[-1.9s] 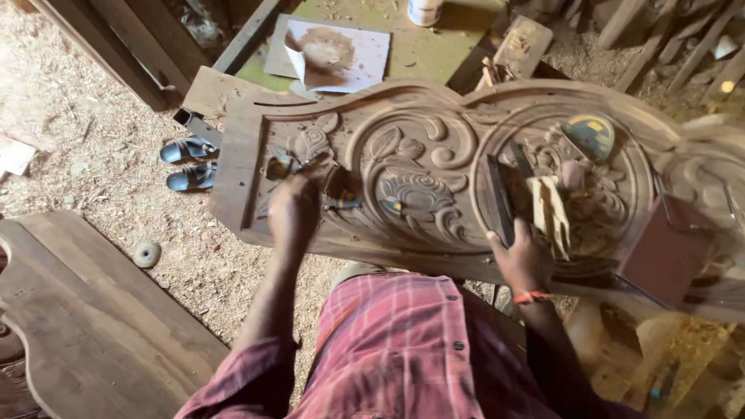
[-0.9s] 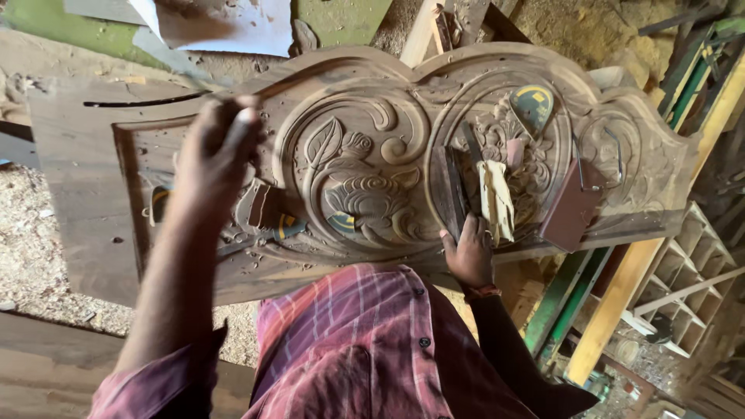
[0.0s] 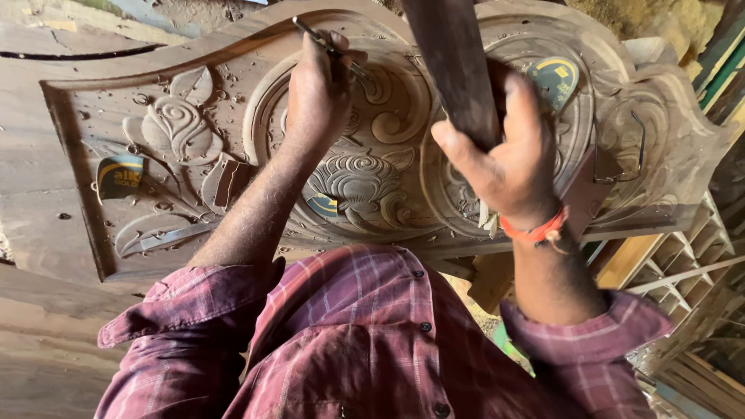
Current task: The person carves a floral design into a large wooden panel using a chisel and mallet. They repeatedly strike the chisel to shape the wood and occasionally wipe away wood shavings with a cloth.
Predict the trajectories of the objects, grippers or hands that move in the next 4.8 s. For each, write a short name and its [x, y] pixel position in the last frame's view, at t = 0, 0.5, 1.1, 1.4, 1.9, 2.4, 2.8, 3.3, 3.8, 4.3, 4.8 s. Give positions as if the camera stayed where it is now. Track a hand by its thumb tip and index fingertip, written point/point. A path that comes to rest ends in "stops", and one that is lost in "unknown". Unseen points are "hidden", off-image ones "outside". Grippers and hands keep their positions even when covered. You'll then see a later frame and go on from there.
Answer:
metal carving chisel: [333, 50] [349, 51] [369, 57] [370, 61] [376, 63] [393, 66] [400, 68] [407, 72] [414, 75] [417, 84] [427, 87]
flat dark wooden mallet bar: [459, 70] [436, 30] [449, 38] [457, 41] [478, 40] [479, 72] [493, 100] [472, 101] [494, 105] [481, 115] [493, 127]
left hand: [340, 55]/[338, 46] [353, 53]/[343, 49] [367, 57]/[356, 50] [368, 52]/[361, 45] [377, 58]/[368, 53] [384, 66]/[387, 55] [394, 74]/[400, 67] [425, 40]/[428, 40] [438, 49]/[430, 61] [449, 62]/[440, 69] [459, 71]/[448, 81]
right hand: [442, 125]/[477, 76] [406, 53]/[398, 4] [426, 51]/[436, 23] [436, 53]/[450, 21] [452, 61]/[468, 24] [464, 98]/[492, 38] [467, 123]/[506, 82] [457, 135]/[491, 95] [469, 134]/[491, 110] [467, 149]/[490, 128] [465, 159]/[483, 141]

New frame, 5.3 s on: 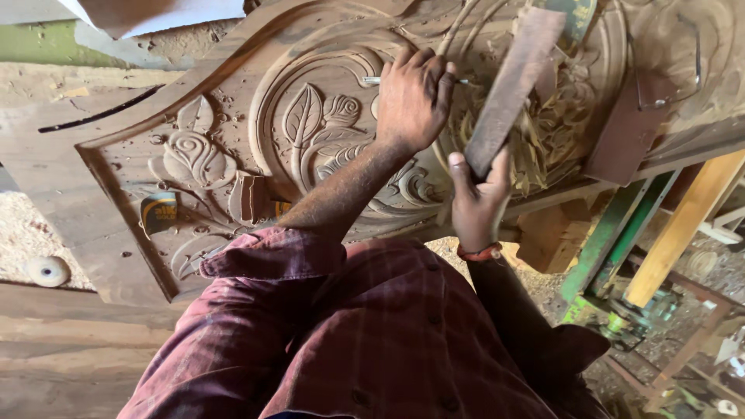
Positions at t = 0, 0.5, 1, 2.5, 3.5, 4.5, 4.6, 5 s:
metal carving chisel: [414, 81] [421, 93] [423, 97] hidden [402, 190] [379, 157] [370, 154] [372, 149]
flat dark wooden mallet bar: [502, 114] [490, 139] [484, 151] [464, 152] [475, 144] stops
left hand: [447, 69]/[440, 76] [454, 101]/[447, 100] [446, 120]/[432, 125] [385, 201]/[375, 174] [429, 232]/[429, 224] [368, 192]/[374, 167] [367, 184]/[356, 165] [362, 185]/[370, 156]
right hand: [451, 154]/[471, 142] [438, 175]/[481, 148] [430, 184]/[477, 161] [446, 184]/[462, 158] [594, 147]/[594, 132] [464, 182]/[507, 144] [465, 182]/[507, 144] [462, 179]/[501, 143]

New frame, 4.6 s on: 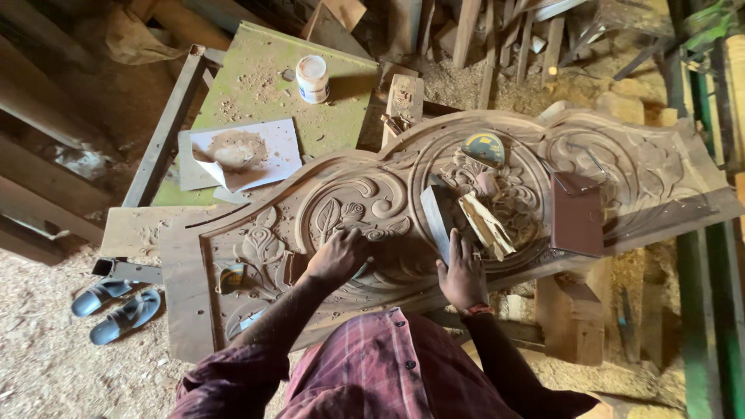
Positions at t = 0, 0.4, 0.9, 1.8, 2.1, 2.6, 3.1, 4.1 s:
metal carving chisel: [365, 240] [364, 233] [349, 253] [338, 268] [342, 271] [342, 273] [341, 269] [256, 248]
left hand: [364, 261]/[358, 250] [359, 258]/[364, 240] [359, 257]/[358, 246] [333, 262]/[330, 255] [342, 269]/[346, 265] [342, 267]/[343, 263] [341, 272]/[342, 263] [256, 259]/[249, 260]
right hand: [438, 261]/[457, 228] [436, 260]/[454, 228] [434, 258]/[451, 226] [438, 258]/[459, 233] [437, 256]/[459, 231] [437, 256]/[459, 230] [436, 256]/[459, 230] [505, 200]/[510, 194]

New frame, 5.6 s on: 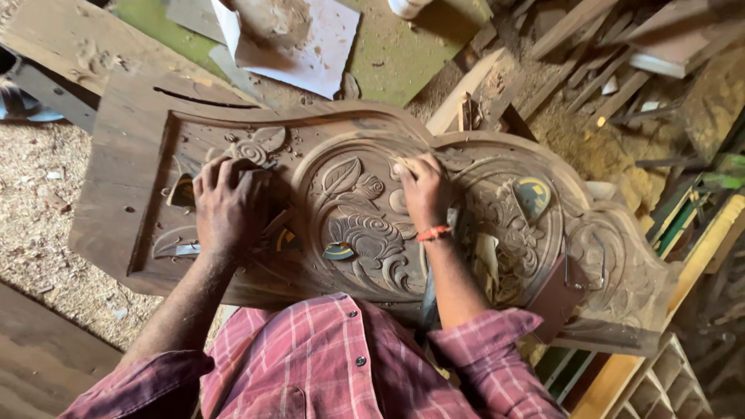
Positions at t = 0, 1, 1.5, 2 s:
metal carving chisel: [256, 173] [261, 179] [253, 198] [253, 198]
small sandpaper scrap: [400, 165] [394, 155] [419, 214] [421, 212]
right hand: [399, 168]/[402, 163] [390, 160]/[390, 160] [421, 219]/[422, 215] [418, 215]/[420, 211]

